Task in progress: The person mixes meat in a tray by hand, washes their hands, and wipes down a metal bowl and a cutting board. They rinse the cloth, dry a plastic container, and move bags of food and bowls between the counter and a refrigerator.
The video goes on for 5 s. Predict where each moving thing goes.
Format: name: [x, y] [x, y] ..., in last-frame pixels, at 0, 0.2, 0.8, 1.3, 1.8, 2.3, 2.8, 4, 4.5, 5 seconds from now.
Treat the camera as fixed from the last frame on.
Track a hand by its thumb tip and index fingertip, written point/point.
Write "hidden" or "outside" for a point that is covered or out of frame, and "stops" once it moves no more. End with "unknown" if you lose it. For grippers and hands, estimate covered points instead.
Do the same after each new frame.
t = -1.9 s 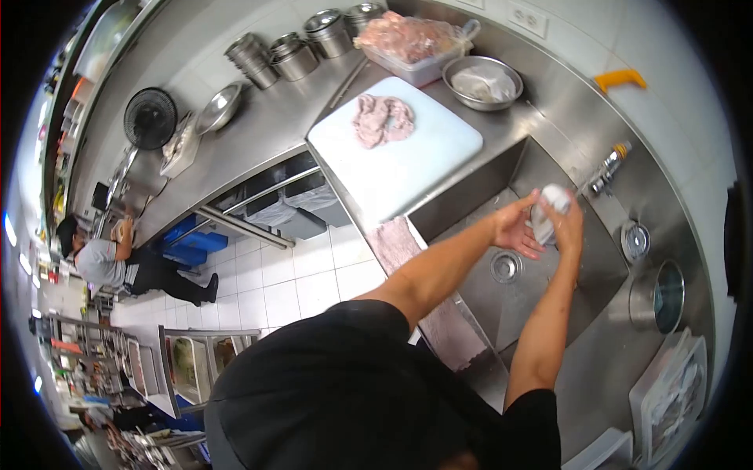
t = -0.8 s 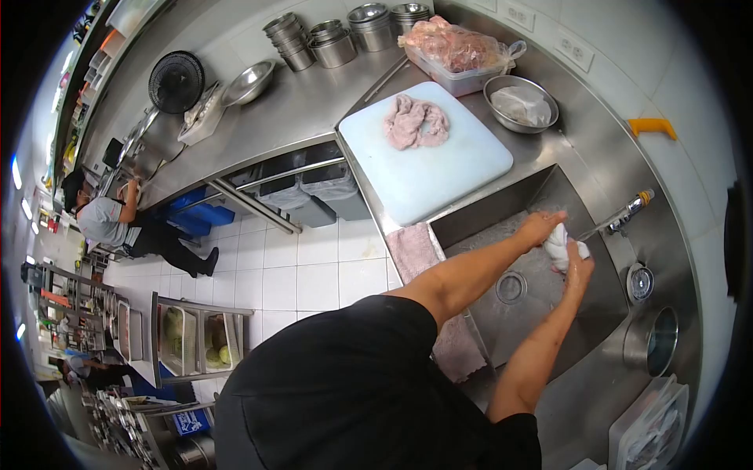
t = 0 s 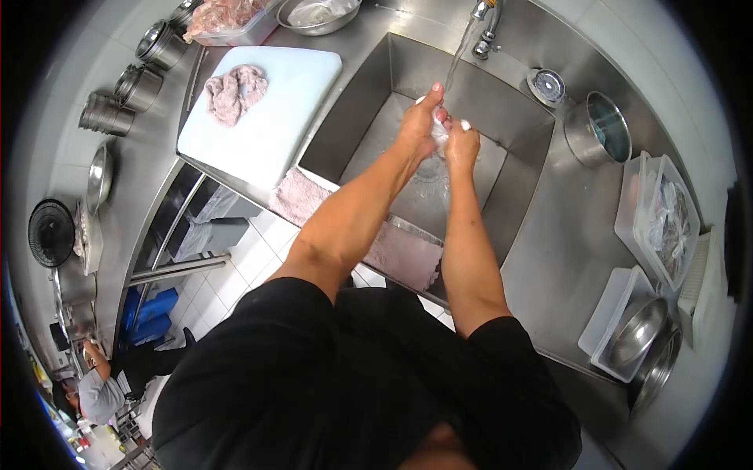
white cloth: [441, 129] [444, 135] [485, 233] [456, 215] [232, 148] [251, 149] [208, 131] [216, 97] [168, 39] [166, 84]
small steel pot: [93, 112] [93, 112] [93, 112] [93, 112] [89, 112] [87, 113] [76, 107] [113, 91] [154, 96] [153, 91]
left hand: [438, 86]/[440, 104] [445, 93]/[442, 117] [343, 173]/[344, 125] [144, 119]/[136, 118] [91, 112]/[82, 121] [87, 115]/[84, 121] [77, 117]/[72, 121] [95, 111]/[107, 104] [149, 116]/[144, 112] [149, 107]/[147, 103]
right hand: [453, 115]/[450, 122] [444, 118]/[435, 130] [488, 215]/[512, 217] [475, 191]/[503, 200] [230, 120]/[267, 124] [267, 120]/[302, 127] [211, 109]/[238, 108] [217, 73]/[239, 71] [113, 73]/[118, 53] [173, 110]/[178, 91]

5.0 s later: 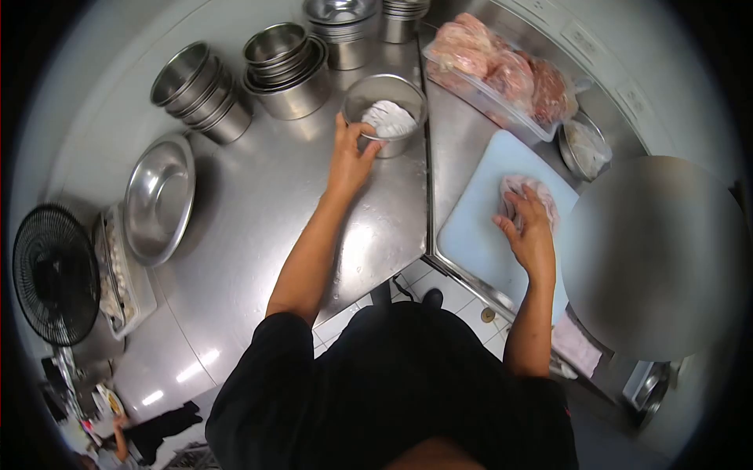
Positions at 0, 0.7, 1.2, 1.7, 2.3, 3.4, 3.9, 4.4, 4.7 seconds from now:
crumpled pink cloth: [528, 203] [511, 199] [627, 372] stops
pale blue cutting board: [506, 223] [506, 223] [512, 236] [512, 236] [550, 253] [614, 383] [639, 358] stops
long pink towel: [573, 344] [573, 344] [573, 344] [573, 344] [573, 344] [573, 344] [569, 329] [479, 135] [448, 126]
left hand: [379, 143]/[368, 130] [387, 135]/[351, 99] [481, 238]/[482, 210] [495, 217]/[466, 187] [507, 225]/[480, 210] [594, 355]/[607, 342] [552, 330]/[563, 322] [467, 145]/[466, 127] [446, 165]/[447, 147]
right hand: [502, 216]/[514, 192] [506, 224]/[513, 212] [538, 277]/[548, 260] [576, 280]/[576, 281] [616, 287]/[612, 283] [607, 421]/[610, 424] [593, 347]/[594, 338] [516, 138]/[508, 128] [479, 132]/[475, 128]

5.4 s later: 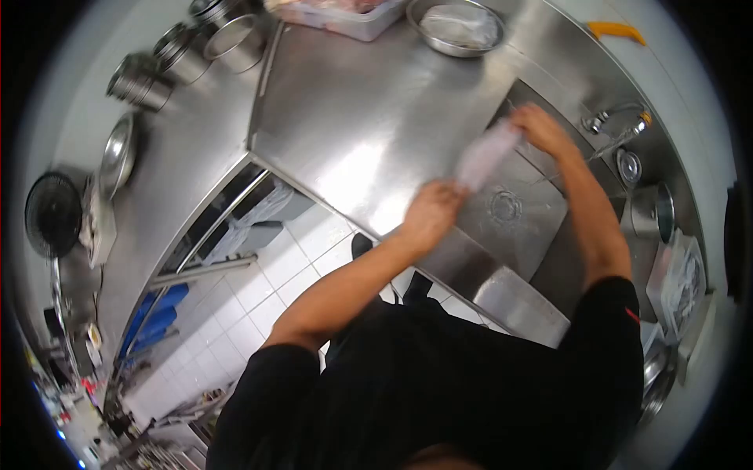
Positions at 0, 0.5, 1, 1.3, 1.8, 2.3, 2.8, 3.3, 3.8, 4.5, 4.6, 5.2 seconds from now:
long pink towel: [488, 154] [422, 74] [314, 83] [335, 128] [476, 205] [555, 203] [560, 137] [541, 178] [557, 221] [542, 223] [544, 234] [495, 213]
left hand: [448, 210]/[465, 188] [350, 62]/[365, 51] [271, 126]/[271, 118] [329, 179]/[320, 171] [490, 285]/[490, 268] [562, 181]/[558, 176] [575, 134]/[575, 128] [510, 157]/[523, 151] [586, 234]/[582, 239] [544, 255]/[550, 232] [553, 268]/[562, 240] [512, 245]/[509, 215]
right hand: [523, 127]/[513, 124] [482, 87]/[467, 77] [359, 67]/[342, 64] [374, 96]/[358, 93] [479, 157]/[475, 163] [565, 219]/[571, 198] [544, 145]/[550, 136] [572, 191]/[576, 178] [575, 253]/[594, 228] [548, 262]/[553, 249] [550, 264]/[554, 250] [634, 371]/[639, 367]

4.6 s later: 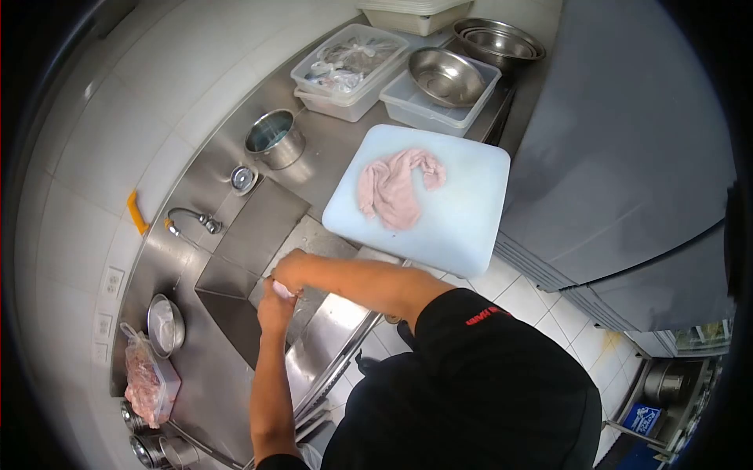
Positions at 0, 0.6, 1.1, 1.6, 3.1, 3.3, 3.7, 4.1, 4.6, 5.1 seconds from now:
long pink towel: [284, 288] [267, 335] [267, 334] [256, 314] [280, 326] [321, 350] [307, 356] [265, 331] [311, 363] [313, 340]
shallow steel bowl: [446, 78] [443, 78] [416, 73] hidden hidden hidden hidden hidden hidden hidden
left hand: [295, 291]/[273, 283] [277, 333]/[263, 328] [277, 329]/[263, 328] [262, 311]/[256, 319] [252, 383]/[245, 365] [285, 400]/[279, 383] [266, 395]/[261, 389] [227, 390]/[224, 384] [269, 412]/[266, 404] [317, 392]/[305, 373]
right hand: [296, 290]/[289, 282] [440, 103]/[437, 95] [436, 78]/[430, 63] [384, 108]/[375, 92] [303, 286]/[303, 269] [353, 311]/[344, 296] [355, 306]/[344, 300] [301, 267]/[298, 255] [349, 299]/[345, 293] [357, 315]/[343, 313]

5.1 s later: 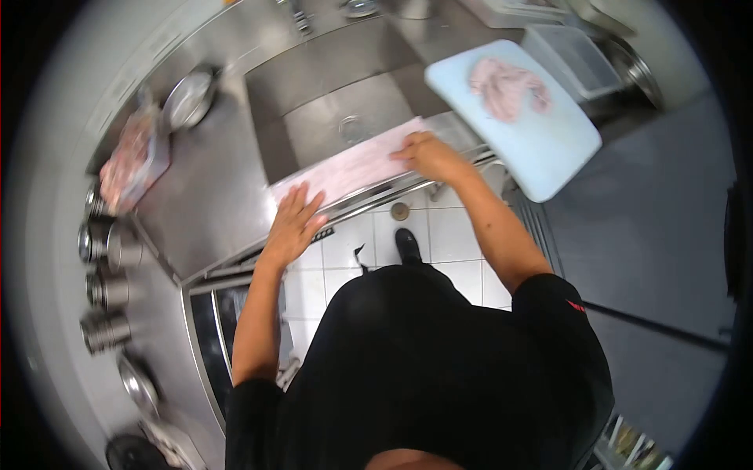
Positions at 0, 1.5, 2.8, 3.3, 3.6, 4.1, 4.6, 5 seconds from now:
pale blue cutting board: [516, 115] [228, 204] [211, 197] [202, 199] stops
clear plastic container: [572, 62] [572, 62] [572, 62] [572, 62] [572, 62] [572, 62] [571, 61] [545, 64]
left hand: [324, 220]/[321, 194] [171, 264]/[174, 257] [170, 234]/[164, 226] [355, 172]/[361, 160] [502, 156]/[496, 152] [557, 64]/[530, 53] [574, 86]/[579, 74] [552, 95]/[556, 89]
right hand: [409, 167]/[397, 158] [297, 143]/[314, 118] [243, 192]/[245, 173] [538, 294]/[539, 286] [621, 316]/[614, 318] [706, 169]/[715, 166] [706, 179]/[710, 173] [707, 182]/[708, 174]

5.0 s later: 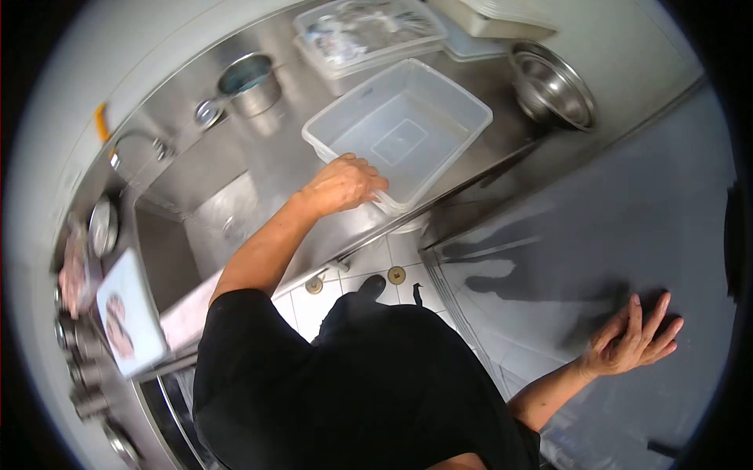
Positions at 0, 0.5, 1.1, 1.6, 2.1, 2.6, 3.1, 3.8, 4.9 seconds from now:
clear plastic container: [398, 134] [186, 245] [161, 273] [247, 219] [284, 171] [252, 165] [331, 24] [453, 2] [436, 8]
cream plastic basket: [494, 16] [494, 16] [494, 16] [494, 16] [494, 16] [494, 16] outside outside outside
left hand: [374, 201]/[379, 190] [150, 272]/[147, 253] [145, 355]/[140, 327] [167, 278]/[181, 254] [213, 222]/[234, 207] [194, 229]/[203, 216] [257, 56]/[267, 51] outside [280, 101]/[281, 98]
right hand: [634, 303]/[637, 293] [602, 339]/[601, 333] [577, 349]/[574, 342] [549, 342]/[550, 336] [335, 220]/[341, 173] [434, 23]/[448, 3] outside outside [358, 59]/[366, 51]

